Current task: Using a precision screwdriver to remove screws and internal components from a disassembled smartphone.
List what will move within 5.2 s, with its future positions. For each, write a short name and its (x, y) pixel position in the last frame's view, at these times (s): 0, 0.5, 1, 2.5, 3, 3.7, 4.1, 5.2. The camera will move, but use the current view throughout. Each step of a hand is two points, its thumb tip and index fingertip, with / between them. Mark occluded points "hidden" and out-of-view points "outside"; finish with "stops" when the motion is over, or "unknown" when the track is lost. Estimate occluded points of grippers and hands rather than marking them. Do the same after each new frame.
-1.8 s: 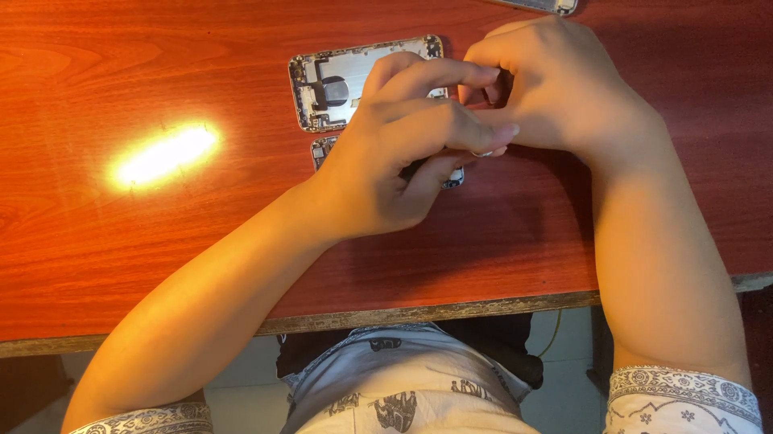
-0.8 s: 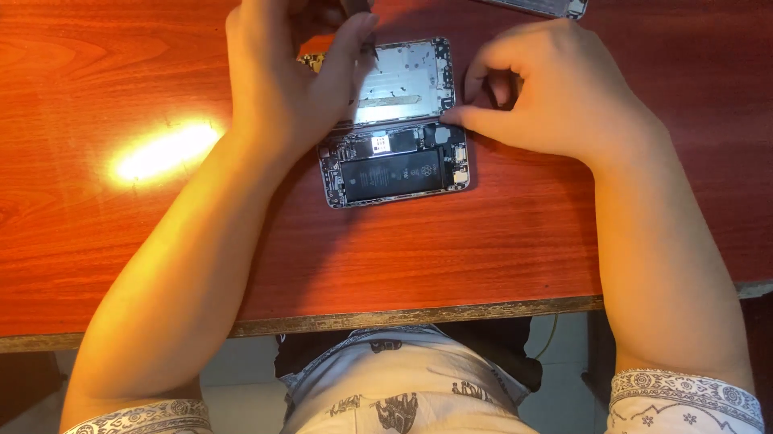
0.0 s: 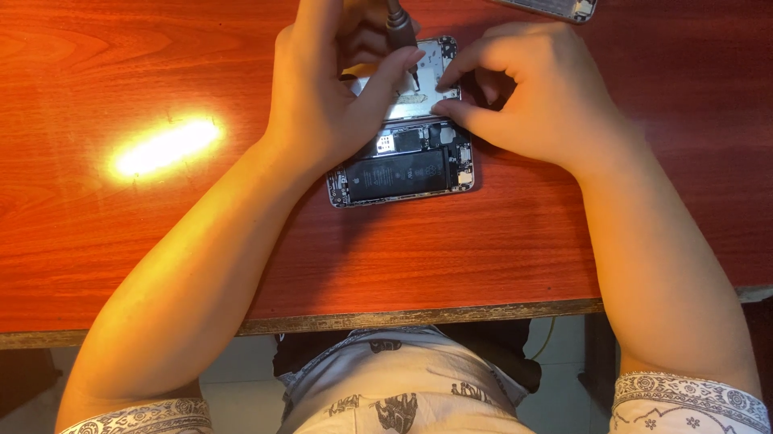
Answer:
metal precision screwdriver: (400, 33) (389, 17) (414, 43) (464, 134) (468, 139) hidden hidden hidden
left hand: (418, 51)/(385, 16) (403, 34)/(365, 4) (420, 64)/(413, 8) (467, 159)/(480, 83) (465, 166)/(491, 100) (478, 158)/(502, 188) (494, 163)/(506, 188) unknown
right hand: (432, 111)/(444, 87) (412, 101)/(429, 86) (417, 91)/(443, 99) (487, 121)/(519, 116) (495, 123)/(510, 114) (489, 126)/(504, 122) (494, 121)/(505, 123) (461, 122)/(493, 104)

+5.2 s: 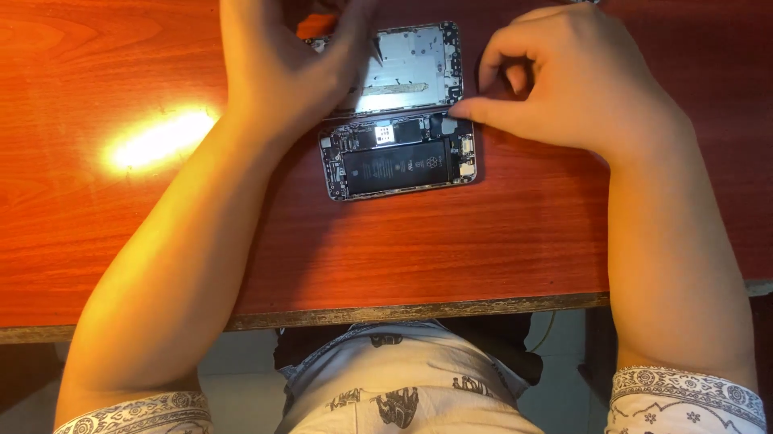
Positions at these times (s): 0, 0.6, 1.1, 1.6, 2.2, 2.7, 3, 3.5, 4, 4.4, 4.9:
metal precision screwdriver: hidden (375, 7) (390, 14) (412, 36) (416, 41) (418, 56) (435, 77) (437, 79) (450, 107) hidden hidden
right hand: (462, 113)/(495, 93) (464, 84)/(485, 78) (446, 90)/(457, 75) (425, 94)/(447, 91) (430, 97)/(446, 93) (449, 101)/(460, 87) (461, 121)/(501, 109) (460, 123)/(497, 107) (466, 118)/(500, 108) stops

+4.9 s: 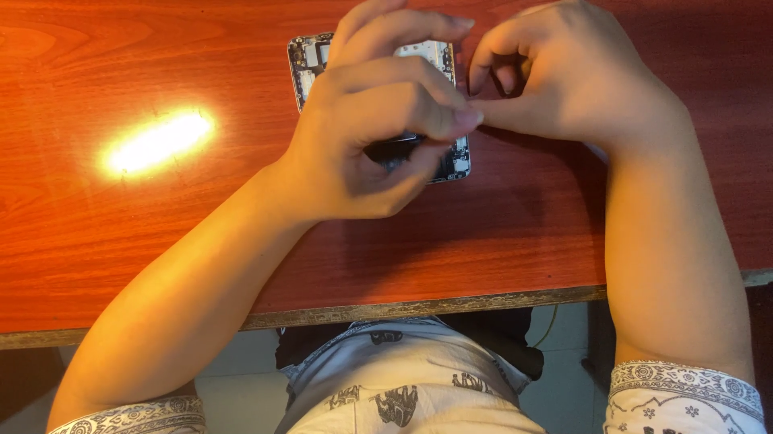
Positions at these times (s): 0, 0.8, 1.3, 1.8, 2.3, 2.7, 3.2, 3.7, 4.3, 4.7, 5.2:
metal precision screwdriver: hidden hidden (339, 5) (352, 7) (398, 32) (410, 47) (414, 51) (403, 54) (464, 123) (469, 130) (475, 136)
left hand: (464, 117)/(456, 132) (375, 9)/(353, 2) outside/(343, 14) (375, 17)/(338, 23) (423, 53)/outside (434, 67)/outside (432, 70)/outside (426, 79)/(391, 11) (468, 152)/(481, 77) (471, 156)/(491, 86) (461, 162)/(495, 97)
right hand: (463, 110)/(494, 105) (457, 120)/(489, 99) (457, 94)/(481, 82) (458, 88)/(481, 77) (415, 114)/(431, 92) (418, 107)/(436, 100) (420, 117)/(431, 99) (450, 124)/(482, 113) (491, 107)/(513, 101) (494, 109)/(498, 104) (483, 112)/(483, 111)

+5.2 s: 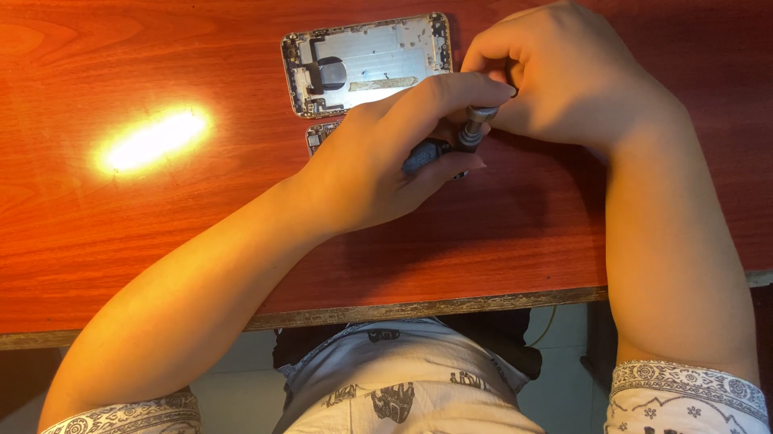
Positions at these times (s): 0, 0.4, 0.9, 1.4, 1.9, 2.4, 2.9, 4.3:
left hand: (458, 162)/(491, 96) (462, 160)/(491, 97) (460, 161)/(495, 96) (462, 162)/(496, 95) (462, 163)/(495, 94) (468, 162)/(497, 96) (466, 164)/(502, 100) (516, 197)/(500, 204)

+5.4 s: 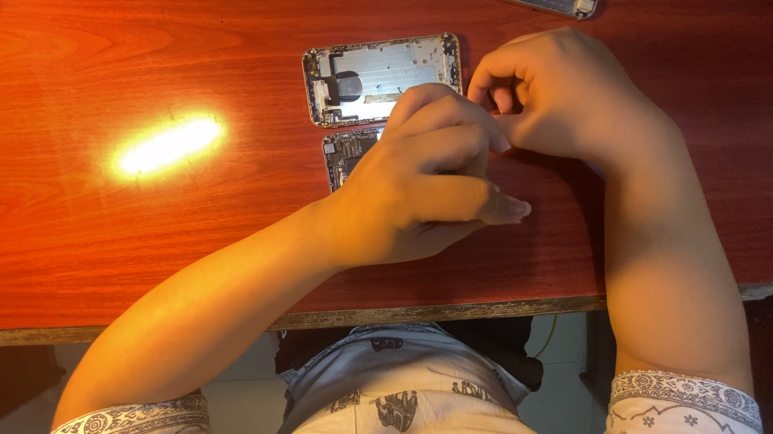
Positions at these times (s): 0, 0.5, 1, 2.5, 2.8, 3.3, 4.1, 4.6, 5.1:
metal precision screwdriver: hidden (501, 190) (363, 5) (364, 18) (371, 12) (388, 27) (407, 41) (404, 51) (417, 67)
left hand: (511, 193)/(521, 218) (502, 191)/(549, 199) (372, 17)/outside outside/(359, 23) (384, 20)/(362, 4) (404, 39)/(374, 15) (420, 58)/outside (417, 69)/(390, 15) (428, 91)/(416, 14)
right hand: (498, 132)/(483, 124) (485, 123)/(479, 120) (454, 120)/(479, 109) (444, 47)/(447, 44) (454, 47)/(459, 53) (413, 102)/(424, 78) (416, 93)/(430, 93) (436, 83)/(439, 58) (440, 125)/(482, 115)

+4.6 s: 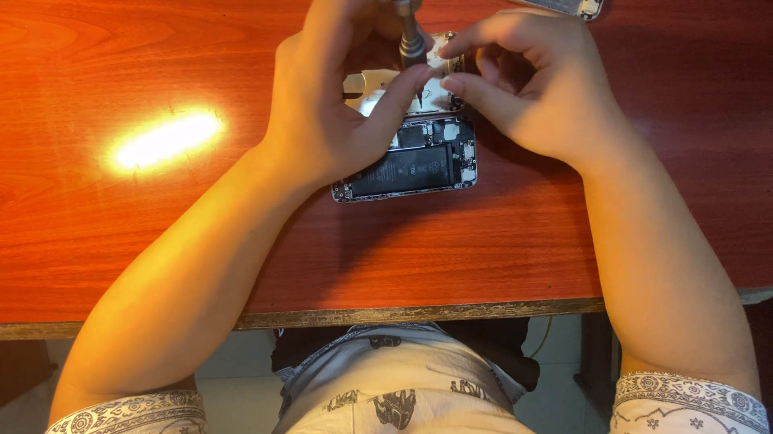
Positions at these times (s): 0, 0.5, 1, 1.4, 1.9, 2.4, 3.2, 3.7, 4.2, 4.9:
metal precision screwdriver: (413, 51) (425, 67) (425, 71) (437, 102) (439, 108) (443, 103) (445, 111) (402, 25) (397, 19) (368, 8)
left hand: (425, 69)/(401, 14) (435, 91)/(427, 13) (436, 90)/(432, 17) (475, 111)/(455, 84) (469, 105)/(451, 103) (450, 104)/(451, 102) (451, 106)/(454, 106) (410, 40)/(393, 18) (400, 31)/(390, 7) (378, 8)/(365, 9)
right hand: (443, 83)/(447, 59) (445, 125)/(487, 116) (445, 125)/(486, 112) (442, 121)/(483, 116) (445, 118)/(493, 113) (444, 117)/(492, 115) (449, 116)/(491, 113) (446, 123)/(480, 112) (452, 97)/(468, 84) (448, 92)/(460, 80)

